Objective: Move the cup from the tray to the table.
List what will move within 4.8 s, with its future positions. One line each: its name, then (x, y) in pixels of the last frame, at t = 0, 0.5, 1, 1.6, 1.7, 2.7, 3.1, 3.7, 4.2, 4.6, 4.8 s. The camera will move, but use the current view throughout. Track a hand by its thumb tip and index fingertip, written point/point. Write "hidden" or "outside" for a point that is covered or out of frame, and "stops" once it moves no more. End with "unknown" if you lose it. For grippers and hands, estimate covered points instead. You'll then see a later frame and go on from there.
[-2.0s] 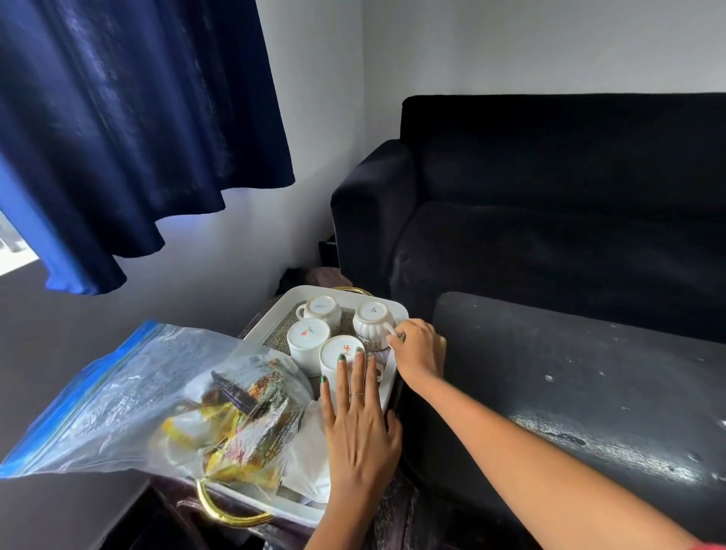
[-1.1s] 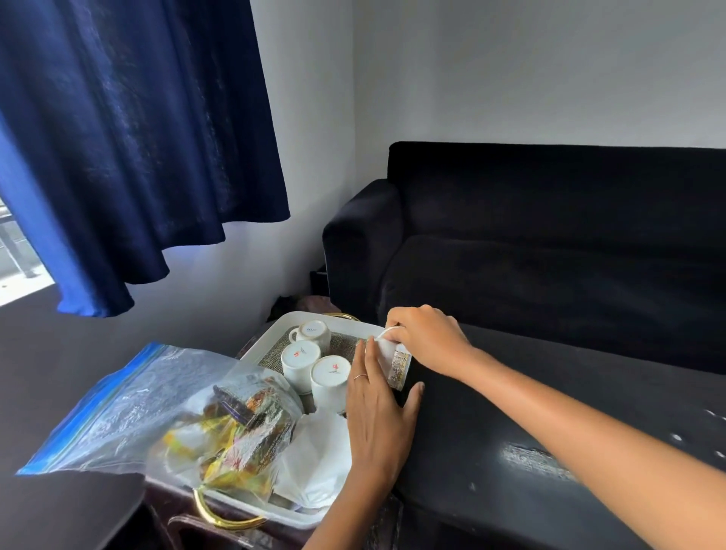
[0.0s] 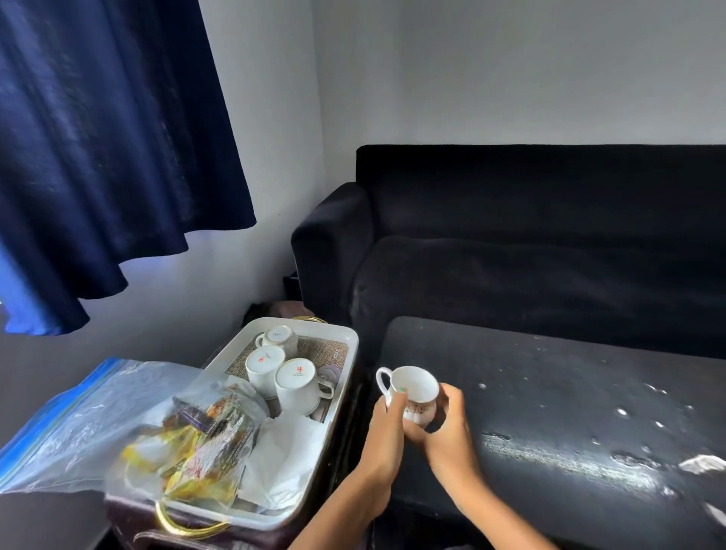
white teacup with gold pattern: (413, 395) (480, 429) (494, 432) (500, 415) stops
white teacup with gold pattern: (280, 339) (280, 339) (280, 339) (280, 339) (280, 339) (280, 339) (282, 336) (292, 325) (352, 310) (457, 324) (487, 327)
left hand: (406, 398)/(428, 395) (477, 433)/(487, 430) (493, 453)/(471, 424) (496, 447)/(471, 412) (497, 450)/(472, 414) (342, 345)/(346, 340) (286, 336)/(265, 330) (294, 324)/(275, 324) (366, 305)/(336, 307) (454, 320)/(469, 334) (483, 327)/(505, 344)
right hand: (395, 425)/(424, 387) (463, 458)/(482, 424) (488, 462)/(502, 425) (494, 431)/(524, 409) (501, 437)/(530, 412) (337, 359)/(336, 342) (290, 347)/(298, 333) (299, 340)/(301, 317) (365, 321)/(364, 287) (455, 326)/(449, 284) (493, 330)/(518, 297)

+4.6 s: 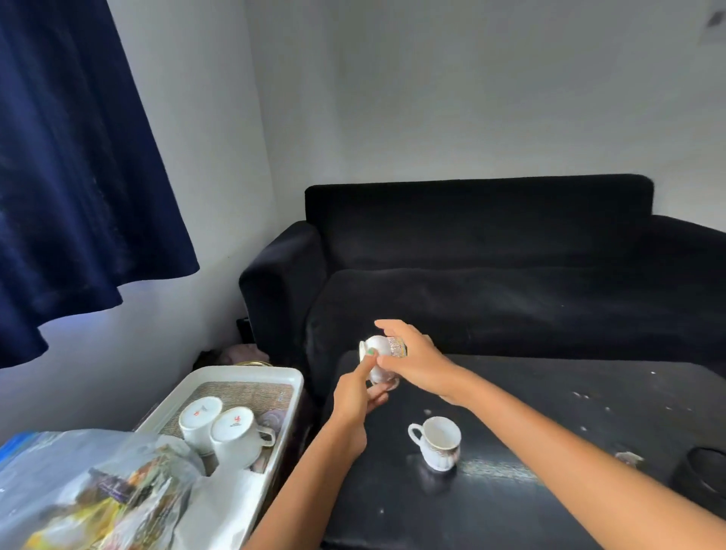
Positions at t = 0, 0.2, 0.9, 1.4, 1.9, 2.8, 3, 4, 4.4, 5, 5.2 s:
white teacup with gold pattern: (383, 356) (410, 356) (462, 392) (497, 449) (491, 440) stops
white straight-sided mug: (236, 437) (236, 437) (236, 437) (236, 437) (236, 437) (236, 437) (236, 437) (233, 436) (233, 421) (246, 438) (244, 435)
left hand: (378, 353)/(394, 365) (402, 357)/(426, 370) (441, 402)/(457, 414) (484, 479)/(465, 452) (490, 487)/(489, 452) (367, 468)/(373, 453) (300, 446)/(302, 428) (250, 463)/(213, 441) (254, 450)/(203, 422) (273, 447)/(222, 420) (269, 435)/(227, 433)
right hand: (378, 358)/(372, 319) (410, 359)/(435, 325) (449, 404)/(466, 391) (484, 468)/(503, 445) (477, 460)/(495, 438) (389, 473)/(392, 467) (328, 452)/(333, 438) (259, 427)/(254, 438) (255, 405)/(256, 411) (250, 409)/(250, 416) (241, 402)/(236, 403)

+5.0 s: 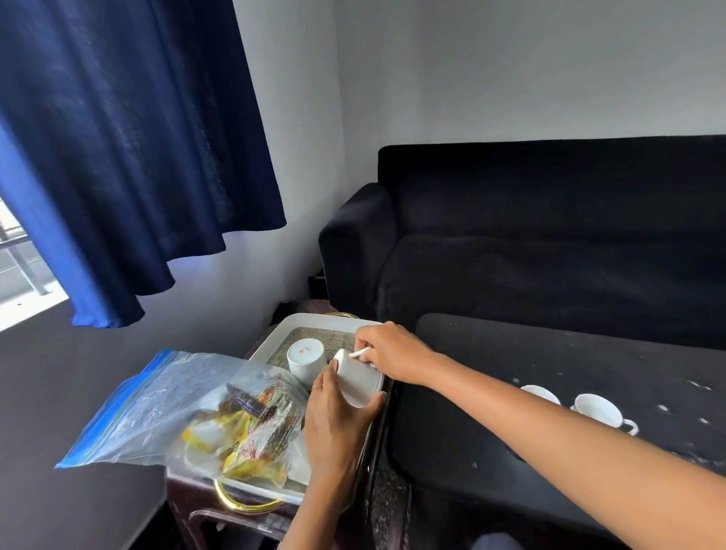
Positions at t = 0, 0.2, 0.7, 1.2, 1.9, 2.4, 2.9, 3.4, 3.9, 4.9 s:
white straight-sided mug: (357, 378) (356, 375) (382, 371) (451, 391) (547, 453) (558, 449) (552, 448) stops
left hand: (384, 389)/(335, 359) (383, 378)/(340, 371) (371, 359)/(388, 375) (451, 396)/(455, 399) (564, 478)/(537, 431) (566, 477)/(532, 433) (556, 481)/(517, 446) (445, 413)/(446, 402) (347, 383)/(329, 365) (333, 394)/(307, 373)
right hand: (362, 352)/(363, 358) (355, 344)/(349, 345) (392, 405)/(400, 367) (430, 410)/(461, 383) (526, 460)/(539, 440) (529, 463)/(553, 437) (540, 478)/(565, 452) (474, 449)/(490, 424) (359, 375)/(356, 356) (305, 370)/(330, 340)

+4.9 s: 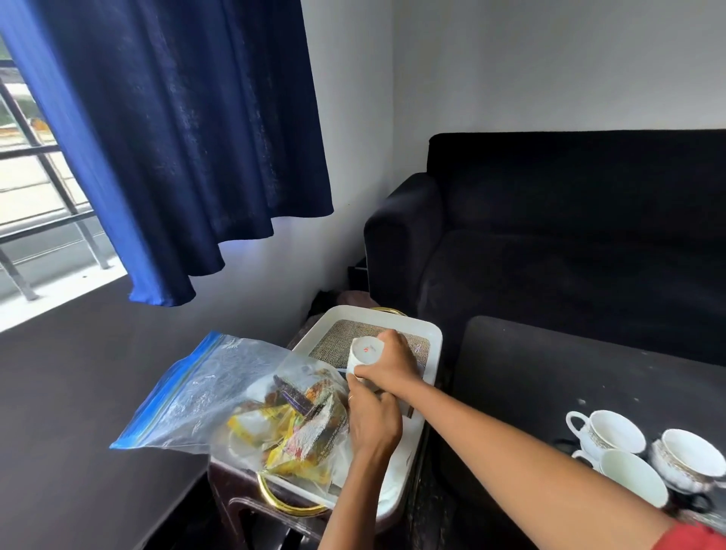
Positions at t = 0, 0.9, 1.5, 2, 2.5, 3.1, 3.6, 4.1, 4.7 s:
white straight-sided mug: (365, 358) (423, 363) (501, 387) (678, 483) outside (704, 522) (696, 521) (702, 533) (702, 533)
left hand: (383, 397)/(354, 371) (442, 363)/(410, 355) (542, 423)/(503, 371) outside/(692, 440) outside outside (655, 540)/(662, 539) (587, 457)/(581, 444) (602, 435)/(610, 431)
right hand: (352, 368)/(379, 338) (425, 396)/(439, 355) (499, 419)/(514, 359) (723, 480)/(698, 462) outside outside (722, 542)/outside (659, 445)/(657, 414) (612, 436)/(610, 403)

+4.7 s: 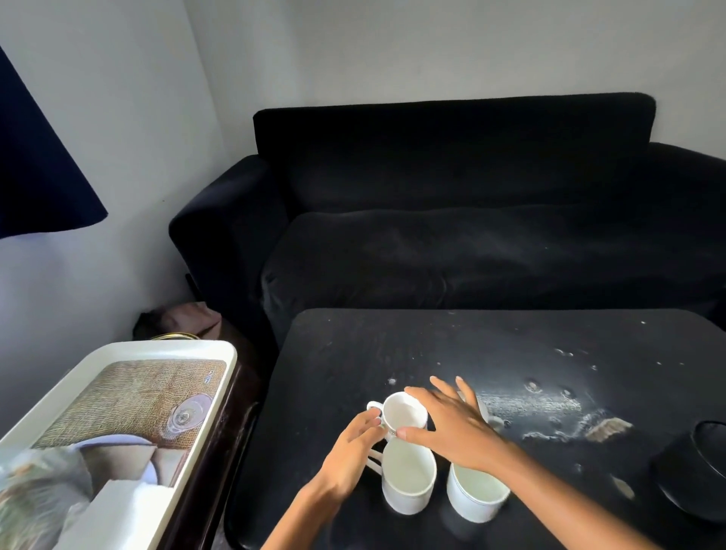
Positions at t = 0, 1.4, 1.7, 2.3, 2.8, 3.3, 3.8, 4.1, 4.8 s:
white teacup with gold pattern: (404, 415) (394, 363) (395, 343) (398, 331) stops
white teacup with gold pattern: (485, 417) (485, 417) (485, 417) (485, 417) (485, 417) (464, 418) (462, 407) (456, 383) (443, 336)
left hand: (386, 427)/(396, 417) (382, 351)/(405, 353) (390, 337)/(392, 330) (388, 330)/(392, 326) (390, 368)/(389, 357) (442, 383)/(442, 395) (444, 368)/(447, 389) (431, 361)/(437, 374) (453, 342)/(460, 342)
right hand: (395, 423)/(402, 383) (393, 370)/(393, 357) (393, 347)/(386, 322) (392, 334)/(387, 307) (445, 389)/(445, 360) (476, 434)/(476, 410) (470, 419)/(469, 396) (463, 391)/(462, 372) (451, 339)/(454, 323)

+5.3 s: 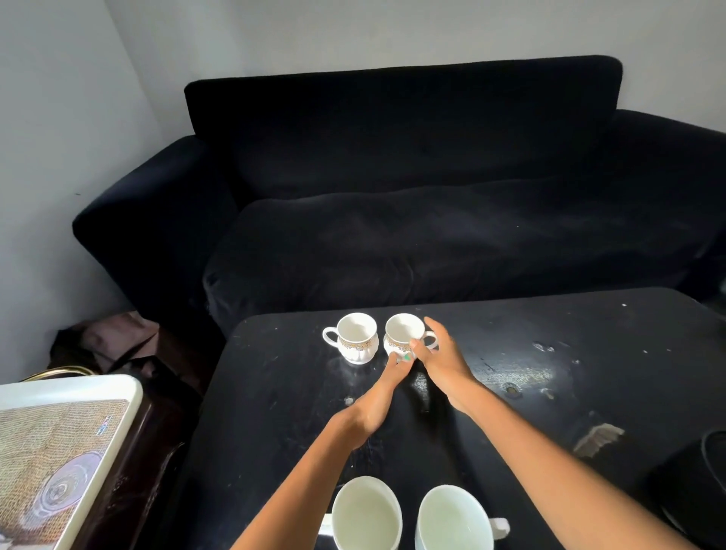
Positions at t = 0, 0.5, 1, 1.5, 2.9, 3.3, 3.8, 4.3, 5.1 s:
white straight-sided mug: (366, 516) (366, 516) (364, 524) (362, 506) (350, 381) (353, 373) stops
left hand: (412, 349)/(411, 345) (340, 405)/(354, 402) outside/(342, 460) outside/(339, 476) (362, 437)/(319, 389) (367, 433)/(322, 381) (369, 443)/(323, 383) outside/(348, 479) outside/(405, 518)
right hand: (412, 338)/(424, 314) (431, 413)/(432, 385) outside outside/(362, 497) (344, 397)/(366, 359) (346, 390)/(364, 365) (351, 394)/(379, 362) (461, 531)/(466, 475) outside/(508, 512)

